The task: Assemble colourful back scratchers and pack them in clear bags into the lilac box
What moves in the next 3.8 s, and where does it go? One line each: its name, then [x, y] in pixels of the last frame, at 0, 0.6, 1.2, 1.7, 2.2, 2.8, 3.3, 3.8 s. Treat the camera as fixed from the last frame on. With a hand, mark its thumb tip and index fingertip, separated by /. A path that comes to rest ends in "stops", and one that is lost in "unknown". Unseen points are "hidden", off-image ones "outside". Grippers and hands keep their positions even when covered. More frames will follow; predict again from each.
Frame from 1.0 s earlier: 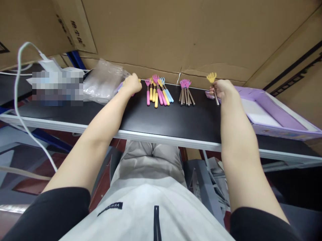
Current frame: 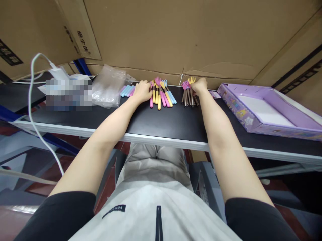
pink claw with metal shaft: [151, 86] [151, 86] [151, 84] [151, 78] [176, 67] [189, 71] stops
pink handle grip: [151, 101] [151, 101] [151, 101] [151, 99] [159, 84] [168, 88] [170, 87] [171, 86]
left hand: [150, 90]/[151, 91] [155, 94]/[150, 94] [152, 93]/[148, 92] [151, 89]/[149, 90] [162, 85]/[159, 85] [168, 91]/[166, 90] [170, 89]/[166, 93] [172, 88]/[168, 92]
right hand: [186, 84]/[191, 84] [190, 84]/[189, 84] [191, 91]/[190, 91] [187, 94]/[185, 94] [179, 81]/[180, 82] [168, 71]/[176, 83] [171, 67]/[178, 80] [172, 66]/[181, 78]

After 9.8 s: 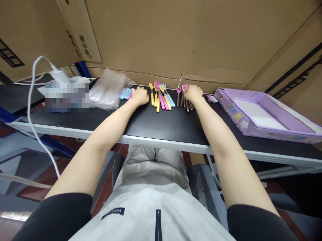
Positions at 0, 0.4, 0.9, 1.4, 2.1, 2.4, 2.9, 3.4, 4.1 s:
yellow claw with metal shaft: [151, 88] [151, 88] [152, 88] [162, 67] [183, 77] [185, 76] [190, 72] [240, 83] [224, 63]
yellow handle grip: [152, 99] [152, 99] [151, 99] [156, 87] [163, 93] [165, 92] [171, 88] [165, 97] [143, 89]
left hand: [148, 95]/[146, 95] [152, 95]/[149, 96] [152, 99]/[148, 99] [155, 90]/[154, 90] [164, 93]/[166, 93] [165, 92]/[164, 92] [171, 89]/[169, 91] [166, 92]/[162, 94] [142, 93]/[141, 92]
right hand: [186, 94]/[187, 90] [185, 95]/[185, 95] [188, 95]/[189, 93] [177, 84]/[179, 88] [162, 75]/[170, 86] [164, 74]/[173, 85] [172, 71]/[180, 82] [235, 81]/[228, 78] [223, 61]/[219, 67]

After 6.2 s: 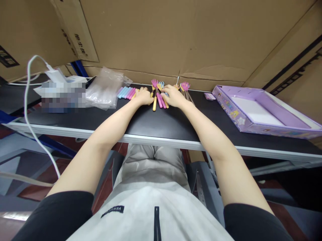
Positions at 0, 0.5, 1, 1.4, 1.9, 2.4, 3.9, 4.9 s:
yellow claw with metal shaft: [153, 89] [151, 88] [148, 77] [156, 45] [176, 70] [181, 74] [185, 87] [179, 91]
yellow handle grip: [151, 96] [148, 93] [143, 96] [145, 73] [158, 83] [163, 87] [147, 89] hidden
left hand: [153, 98]/[150, 95] [149, 94]/[148, 91] [145, 82]/[142, 75] [145, 78]/[148, 68] [159, 83]/[160, 82] [165, 88]/[163, 89] [148, 92]/[147, 91] [154, 96]/[151, 97]
right hand: [162, 94]/[159, 93] [152, 102]/[151, 97] [152, 100]/[152, 97] [153, 99]/[153, 96] [165, 69]/[163, 78] [166, 66]/[170, 80] [180, 83]/[181, 85] [175, 89]/[176, 88]

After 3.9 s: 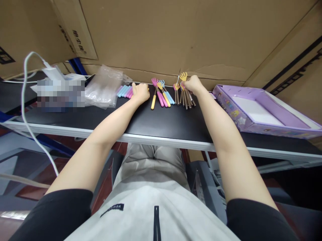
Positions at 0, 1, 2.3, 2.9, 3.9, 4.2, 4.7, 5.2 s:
yellow claw with metal shaft: [185, 86] [179, 90] stops
yellow claw with metal shaft: [156, 90] [156, 90] [155, 91] [155, 88] [154, 85] [152, 85] [144, 78] [163, 76]
yellow handle grip: [153, 102] [153, 102] [151, 102] [149, 101] [148, 100] [147, 100] [144, 96] [152, 93]
left hand: [148, 91]/[147, 90] [154, 95]/[151, 97] [156, 98]/[153, 94] [154, 96]/[150, 94] [153, 95]/[149, 92] [152, 95]/[148, 92] [147, 89]/[143, 87] [155, 91]/[154, 92]
right hand: [181, 83]/[182, 85] [176, 88]/[176, 88] [161, 100]/[154, 99] [159, 100]/[156, 95] [163, 99]/[160, 90] [164, 98]/[160, 88] [165, 97]/[161, 89] [164, 90]/[160, 90]

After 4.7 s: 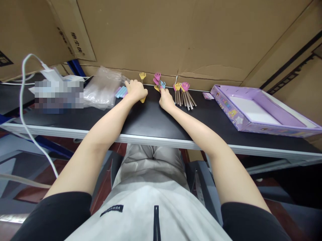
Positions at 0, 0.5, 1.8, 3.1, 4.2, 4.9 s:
yellow claw with metal shaft: [143, 78] [161, 77] [186, 63] [191, 52] hidden [179, 89]
yellow handle grip: [143, 97] [151, 94] [170, 84] [172, 79] [148, 97] [145, 92]
bunch of colourful back scratchers: [162, 89] [161, 90] [160, 96] stops
left hand: [145, 90]/[141, 88] [154, 91]/[152, 93] [168, 88]/[167, 89] [171, 84]/[168, 85] [150, 98]/[148, 96] [146, 92]/[140, 86]
right hand: [164, 98]/[159, 89] [162, 90]/[158, 90] [169, 65]/[175, 76] [186, 56]/[188, 58] unknown

